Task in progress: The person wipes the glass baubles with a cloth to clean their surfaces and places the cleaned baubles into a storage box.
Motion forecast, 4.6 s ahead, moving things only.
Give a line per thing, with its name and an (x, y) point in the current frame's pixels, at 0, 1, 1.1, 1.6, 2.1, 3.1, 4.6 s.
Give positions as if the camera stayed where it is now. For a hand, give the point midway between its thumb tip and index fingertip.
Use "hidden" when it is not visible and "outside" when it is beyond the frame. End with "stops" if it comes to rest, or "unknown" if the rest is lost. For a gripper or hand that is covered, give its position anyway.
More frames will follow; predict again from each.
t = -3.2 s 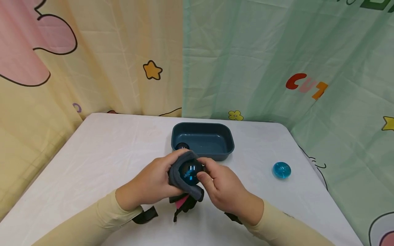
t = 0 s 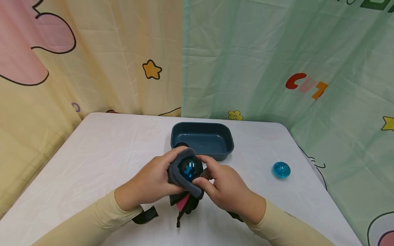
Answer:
grey cleaning cloth with pink and black layers: (182, 183) (182, 183) (180, 183) (182, 184) (180, 182) (180, 182) (168, 172)
blue glass bauble: (191, 168) (191, 168) (189, 168) (191, 169) (189, 168) (189, 168) (196, 150)
left hand: (192, 170) (191, 170) (191, 170) (192, 171) (190, 170) (191, 170) (173, 161)
right hand: (193, 169) (192, 168) (191, 169) (193, 171) (191, 171) (192, 172) (200, 150)

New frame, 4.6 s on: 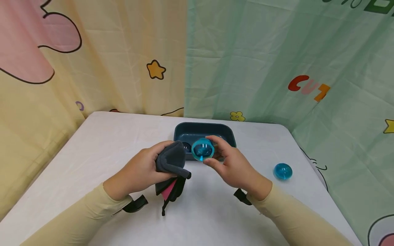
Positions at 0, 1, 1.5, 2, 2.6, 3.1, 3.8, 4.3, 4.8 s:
grey cleaning cloth with pink and black layers: (172, 171) (170, 172) (171, 174) (172, 175) (172, 175) (172, 176) (175, 179) stops
blue glass bauble: (203, 150) (196, 126) (194, 132) (195, 135) (194, 135) (208, 136) stops
left hand: (176, 160) (175, 162) (177, 163) (177, 164) (178, 165) (178, 166) (182, 170) stops
right hand: (203, 150) (193, 126) (191, 133) (192, 136) (192, 134) (237, 141) (281, 174) (282, 175) (273, 174)

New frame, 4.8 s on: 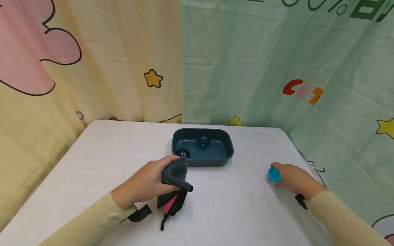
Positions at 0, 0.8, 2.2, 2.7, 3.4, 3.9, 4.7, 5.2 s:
grey cleaning cloth with pink and black layers: (174, 184) (183, 185) (186, 184) (185, 183) (186, 182) stops
blue glass bauble: (275, 174) (198, 175) (193, 168) (191, 166) stops
left hand: (180, 175) (192, 175) (196, 172) (195, 170) stops
right hand: (270, 176) (199, 175) (195, 172) (195, 171) stops

